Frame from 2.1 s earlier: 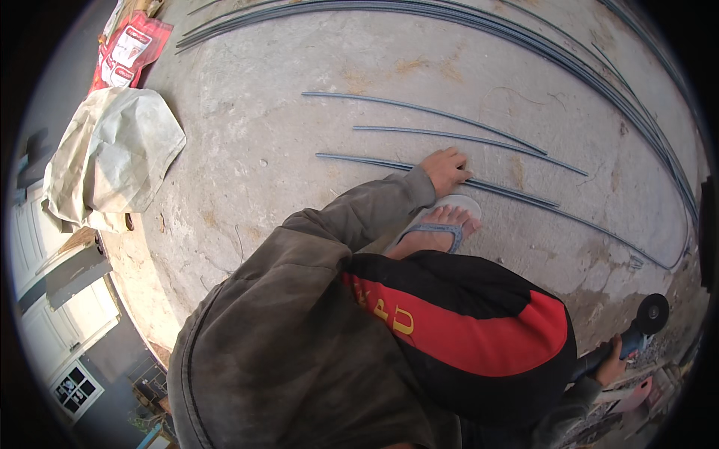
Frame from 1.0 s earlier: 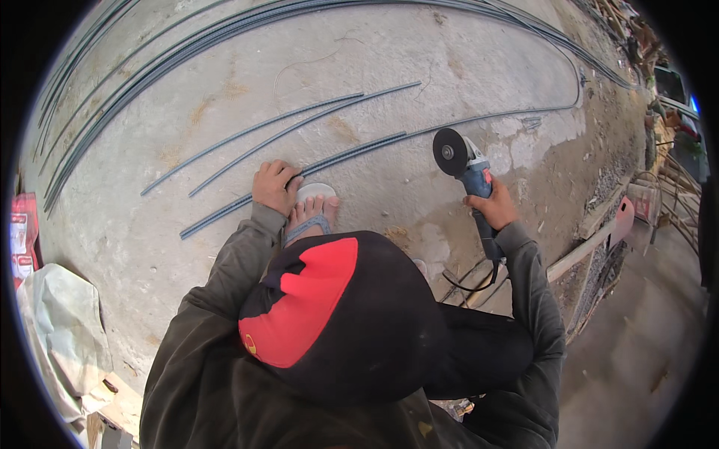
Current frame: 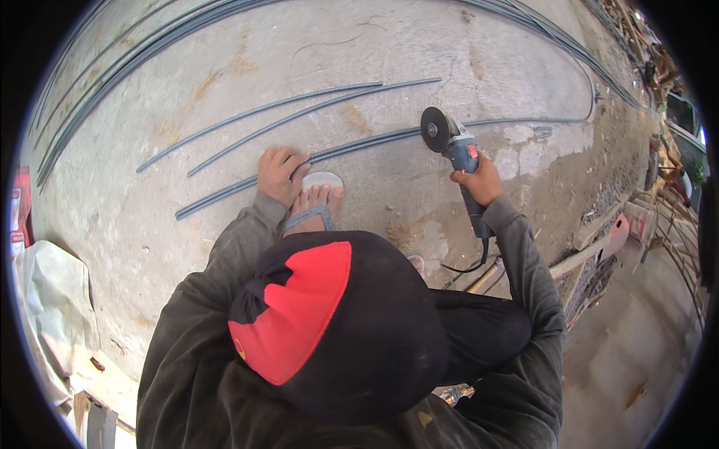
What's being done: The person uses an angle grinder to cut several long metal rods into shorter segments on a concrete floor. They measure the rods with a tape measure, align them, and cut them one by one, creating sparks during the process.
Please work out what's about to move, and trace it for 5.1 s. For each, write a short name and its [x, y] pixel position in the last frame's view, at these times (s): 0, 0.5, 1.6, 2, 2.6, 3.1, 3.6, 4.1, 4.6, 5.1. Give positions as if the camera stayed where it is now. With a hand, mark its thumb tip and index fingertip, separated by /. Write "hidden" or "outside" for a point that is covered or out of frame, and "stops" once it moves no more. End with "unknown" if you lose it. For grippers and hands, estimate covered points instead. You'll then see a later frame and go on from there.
blue angle grinder: [463, 155] [464, 154] [465, 153] [466, 152] [462, 151] [464, 155] [464, 153] [466, 155] [464, 153] [478, 170]
right hand: [455, 175]/[465, 160] [457, 176]/[466, 161] [460, 177]/[469, 163] [459, 174]/[466, 163] [458, 174]/[465, 163] [459, 177]/[465, 166] [460, 176]/[465, 165] [460, 178]/[468, 168] [460, 176]/[466, 166] [476, 175]/[476, 176]

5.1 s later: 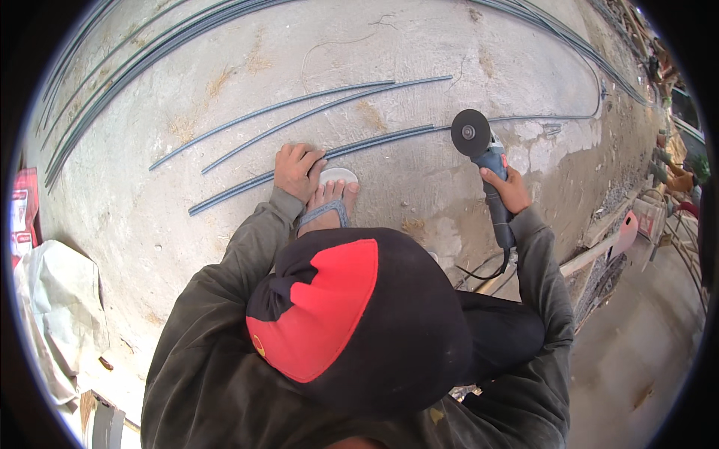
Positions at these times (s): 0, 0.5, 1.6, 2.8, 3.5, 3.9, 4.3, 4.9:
blue angle grinder: [490, 165] [541, 192] [495, 223] [501, 242] stops
long U-bent steel rod: [534, 117] [555, 118] [543, 118] [632, 177] [616, 117] [612, 107] [615, 158] [648, 175]
left hand: [321, 163]/[324, 152] [311, 162]/[308, 153] [288, 164]/[286, 151] [235, 205]/[187, 227] [153, 160]/[124, 224] [294, 148]/[273, 199] [114, 147]/[80, 201] outside/[344, 70]
right hand: [488, 170]/[488, 172] [556, 191]/[528, 191] [482, 226]/[492, 221] [551, 132]/[571, 115] [577, 72]/[590, 80] [578, 47]/[590, 62] [579, 90]/[584, 105] unknown

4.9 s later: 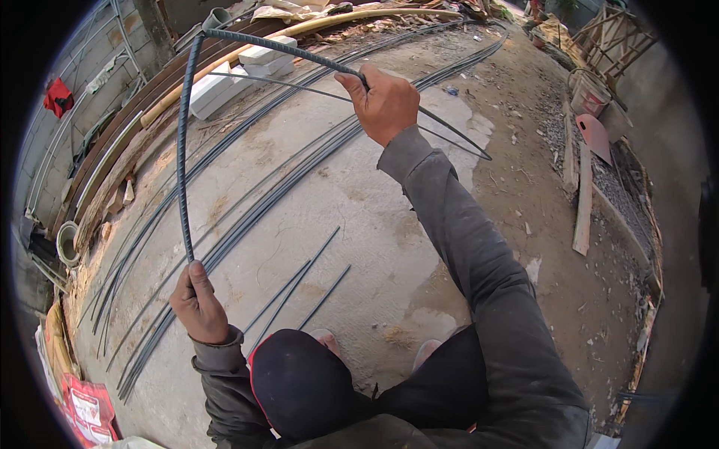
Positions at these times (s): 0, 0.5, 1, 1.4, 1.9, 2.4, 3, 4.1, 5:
long U-bent steel rod: [444, 125] [460, 110] [441, 137] [442, 154] [439, 185] [439, 186] [418, 219] stops
bunch of short steel rods: [301, 281] [301, 281] [301, 281] [268, 302] [341, 281] [348, 282] [340, 298] [361, 16] [437, 178]
short steel rod: hidden [215, 297] [295, 311] [295, 305] hidden hidden hidden hidden hidden
left hand: [196, 262]/[209, 287] [208, 319]/[199, 337] [302, 326]/[273, 299] [293, 321]/[276, 305] [295, 320]/[280, 309] [290, 322]/[286, 312] [299, 332]/[288, 327] [375, 126]/[377, 113] [393, 145]/[390, 165]
right hand: [340, 77]/[368, 91] [355, 101]/[367, 105] [325, 165]/[344, 153] [326, 191]/[347, 180] [328, 244]/[348, 231] [322, 247]/[342, 235] [319, 235]/[326, 226] [338, 14]/[347, 49] [342, 111]/[351, 117]

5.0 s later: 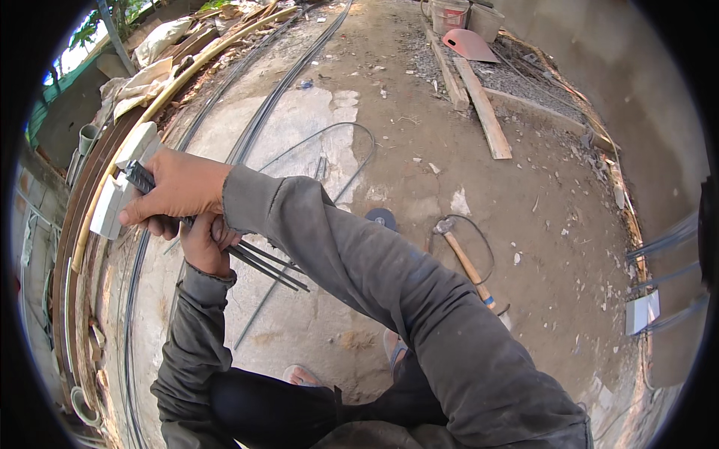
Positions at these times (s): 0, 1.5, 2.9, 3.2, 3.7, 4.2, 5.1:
bunch of short steel rods: [208, 228] [290, 322] [290, 327] [292, 336] stops
red tape measure: hidden hidden [502, 268] [344, 241] [291, 342] [293, 333] [327, 335]
left hand: [208, 200]/[214, 218] [290, 329]/[281, 339] [283, 334]/[276, 331] [288, 339]/[284, 336] [269, 323]/[296, 319] [285, 325]/[299, 316] [307, 345]/[312, 343]
right hand: [127, 228]/[143, 220] [381, 171]/[385, 174] [498, 250]/[504, 247] [385, 199]/[386, 187] [307, 349]/[281, 338] [302, 338]/[275, 321] [308, 349]/[313, 336]

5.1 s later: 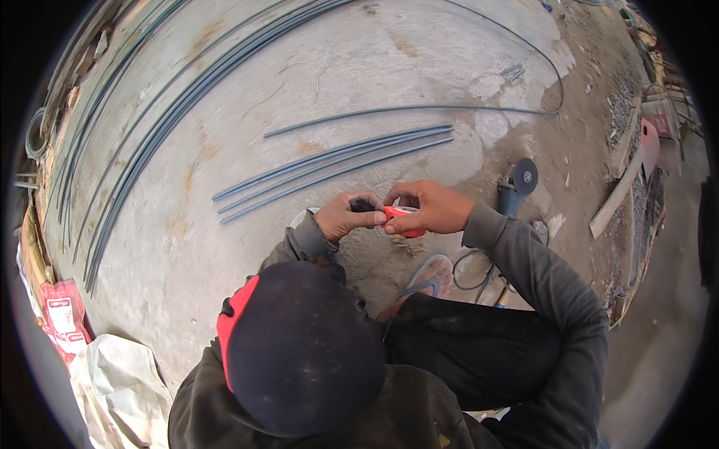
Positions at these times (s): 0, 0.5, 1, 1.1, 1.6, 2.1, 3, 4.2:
red tape measure: [404, 221] [466, 140] [443, 129] [437, 132] [460, 120] [478, 128] [470, 133] [459, 132]
left hand: [381, 217]/[382, 215] [200, 195]/[200, 199] [212, 192]/[210, 193] [214, 196]/[211, 194] [218, 192]/[217, 188] [212, 191]/[212, 191] stops
right hand: [390, 230]/[392, 210] [468, 148]/[458, 128] [449, 134]/[440, 122] [442, 137]/[433, 125] [457, 125]/[448, 112] [474, 133]/[466, 121] [473, 135]/[466, 131] [459, 136]/[461, 123]

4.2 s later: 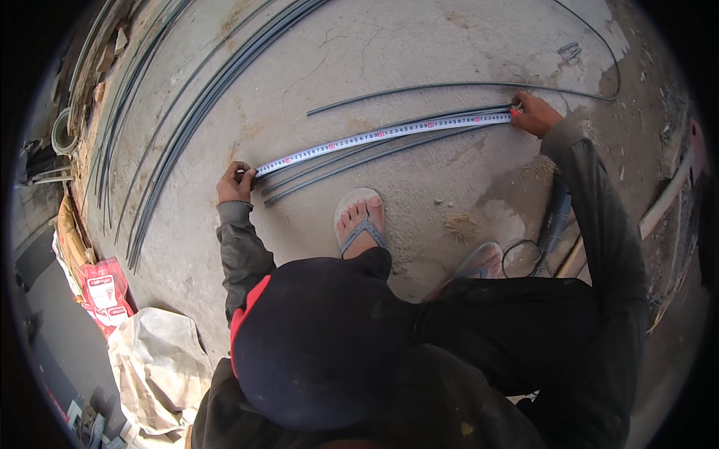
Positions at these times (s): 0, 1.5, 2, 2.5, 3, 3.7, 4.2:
long U-bent steel rod: [539, 88] [539, 88] [539, 88] [551, 89] [547, 88] [535, 110] [524, 102]
red tape measure: [516, 113] [515, 108] [439, 164] [574, 228] hidden hidden hidden
left hand: [251, 170]/[249, 170] [253, 171]/[249, 171] [350, 174]/[347, 168] [368, 111]/[365, 95] [353, 107]/[351, 96] [332, 147]/[332, 140] [358, 139]/[349, 128]
right hand: [515, 117]/[516, 102] [514, 113]/[514, 96] [431, 189]/[449, 159] [565, 234]/[579, 226] [555, 307]/[569, 308] [452, 138]/[446, 131] [452, 143]/[443, 131]

